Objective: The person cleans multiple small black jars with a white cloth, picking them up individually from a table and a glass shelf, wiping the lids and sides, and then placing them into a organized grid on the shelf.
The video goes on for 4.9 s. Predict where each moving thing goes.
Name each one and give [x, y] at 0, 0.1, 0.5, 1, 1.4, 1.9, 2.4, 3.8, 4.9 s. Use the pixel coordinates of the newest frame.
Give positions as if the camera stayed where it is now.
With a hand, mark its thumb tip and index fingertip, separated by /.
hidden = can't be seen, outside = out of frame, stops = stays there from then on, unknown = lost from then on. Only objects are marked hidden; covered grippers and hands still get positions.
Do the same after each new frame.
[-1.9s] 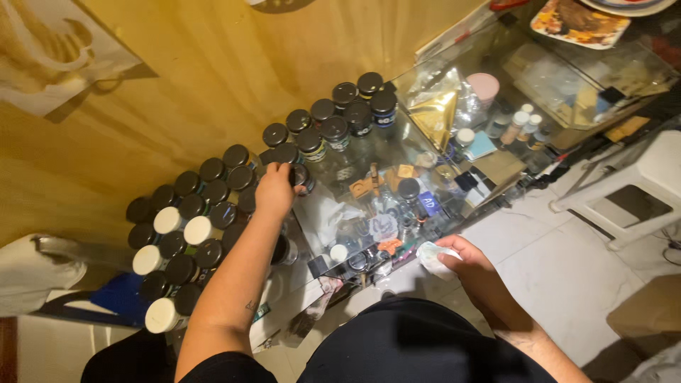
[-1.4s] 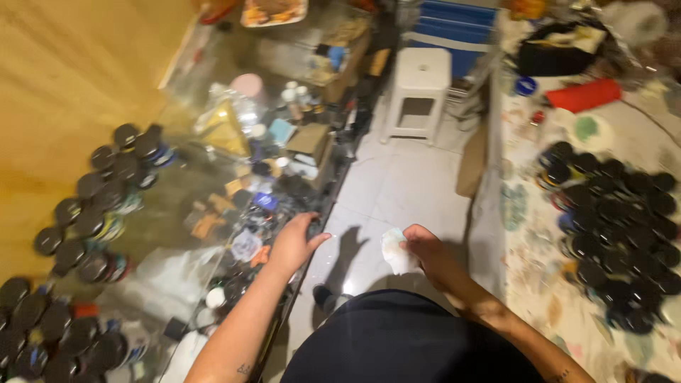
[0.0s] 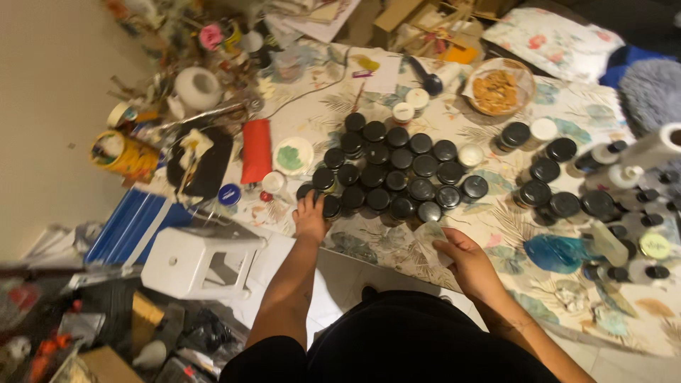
white cloth: [431, 240] [433, 241] [440, 242] [438, 241] [435, 377] outside outside outside outside
black-lidded jar of yellow paint: [331, 206] [331, 206] [332, 222] [399, 278] [459, 382] outside outside outside outside
left hand: [330, 225]/[322, 196] [331, 223]/[323, 194] [340, 235]/[324, 213] [407, 287]/[370, 239] [456, 372]/[378, 315] outside outside outside outside
right hand: [434, 241]/[430, 230] [437, 245]/[436, 233] [451, 244]/[445, 235] [447, 240]/[436, 227] outside outside outside outside outside

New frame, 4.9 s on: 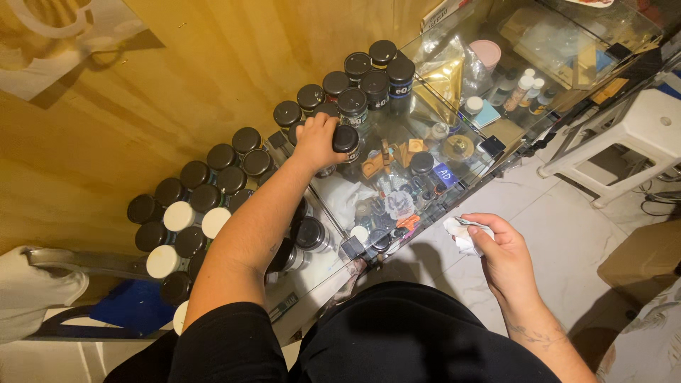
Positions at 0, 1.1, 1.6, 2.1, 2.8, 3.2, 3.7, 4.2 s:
white cloth: [465, 233] [573, 278] outside outside outside outside outside outside
left hand: [345, 159]/[337, 122] [559, 269]/[587, 252] outside outside outside outside outside outside
right hand: [473, 229]/[468, 215] [596, 283]/[587, 272] outside outside outside outside outside outside

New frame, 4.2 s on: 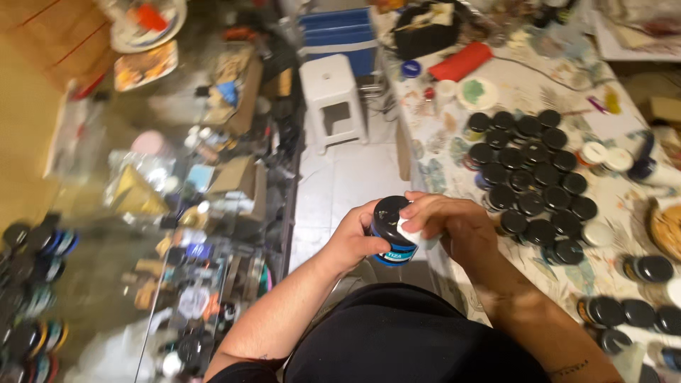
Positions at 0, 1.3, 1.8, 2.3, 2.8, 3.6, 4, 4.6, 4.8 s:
white cloth: [410, 228] outside [102, 298] [151, 235] [126, 258] [187, 243] [175, 244] [161, 266] [171, 266]
black-lidded jar of blue paint: [393, 231] outside outside [74, 312] [132, 284] [106, 318] [29, 327] [4, 315] outside
left hand: [391, 252]/[400, 209] outside/[67, 357] [101, 321]/[24, 337] [88, 308]/[97, 290] [132, 290]/[144, 267] [126, 309]/[104, 314] [82, 318]/[44, 307] [63, 310]/[28, 296] [59, 312]/[23, 301]
right hand: [459, 222]/[426, 238] outside [104, 310]/[80, 287] [159, 234]/[134, 222] [163, 276]/[125, 258] [192, 228]/[186, 238] [172, 233]/[169, 240] [155, 253]/[151, 258] [166, 252]/[159, 258]

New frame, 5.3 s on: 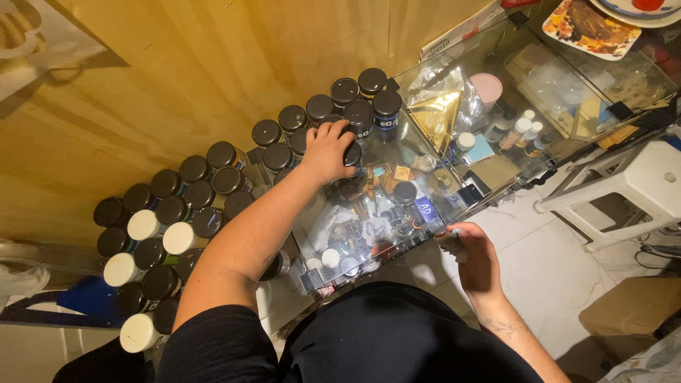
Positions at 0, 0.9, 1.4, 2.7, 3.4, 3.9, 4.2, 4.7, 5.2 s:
white cloth: [451, 244] outside outside outside outside outside outside outside [484, 258]
black-lidded jar of lime paint: hidden outside outside outside outside outside outside outside [459, 224]
left hand: [351, 170]/[351, 140] outside/[624, 376] outside outside outside outside outside outside [474, 258]/[457, 197]
right hand: [462, 231]/[449, 227] outside/[639, 377] outside outside outside outside outside outside [477, 251]/[472, 255]

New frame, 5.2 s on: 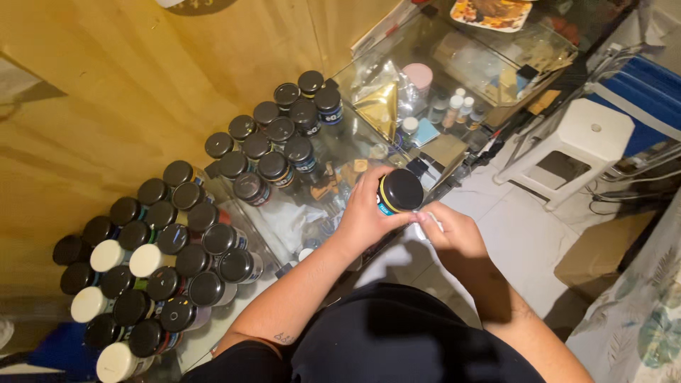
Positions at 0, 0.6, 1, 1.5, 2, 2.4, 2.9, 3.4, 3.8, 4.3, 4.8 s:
white cloth: [429, 220] [431, 173] [448, 154] [450, 155] [450, 155] [449, 155] [486, 242] outside outside outside outside
black-lidded jar of lime paint: [399, 193] [335, 139] [329, 132] [324, 133] stops
left hand: [417, 219]/[393, 170] [352, 151]/[324, 124] [342, 146]/[315, 123] [335, 147]/[309, 130] [332, 148]/[302, 131] [375, 158]/[361, 142] [434, 213]/[436, 198] [548, 329]/[559, 324] outside outside outside
right hand: [421, 215]/[419, 220] [432, 163]/[424, 173] [445, 145]/[437, 154] [446, 149]/[439, 157] [446, 150]/[439, 157] [442, 165]/[441, 147] [483, 238]/[481, 226] outside outside outside outside

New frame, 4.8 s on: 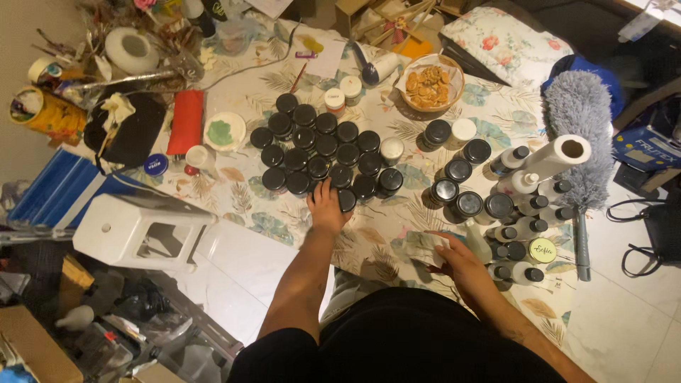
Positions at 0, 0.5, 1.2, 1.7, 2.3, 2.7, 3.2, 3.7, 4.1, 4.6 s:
white cloth: [426, 247] [410, 202] outside outside outside outside outside outside outside outside
black-lidded jar of ochre paint: [345, 200] [343, 208] [328, 338] outside outside outside outside outside outside outside
left hand: [349, 212]/[336, 190] [358, 227]/[333, 191] [349, 373]/[299, 300] outside/[192, 370] outside outside outside outside outside outside
right hand: [438, 247]/[430, 231] [425, 203]/[412, 189] outside outside outside outside outside outside outside outside

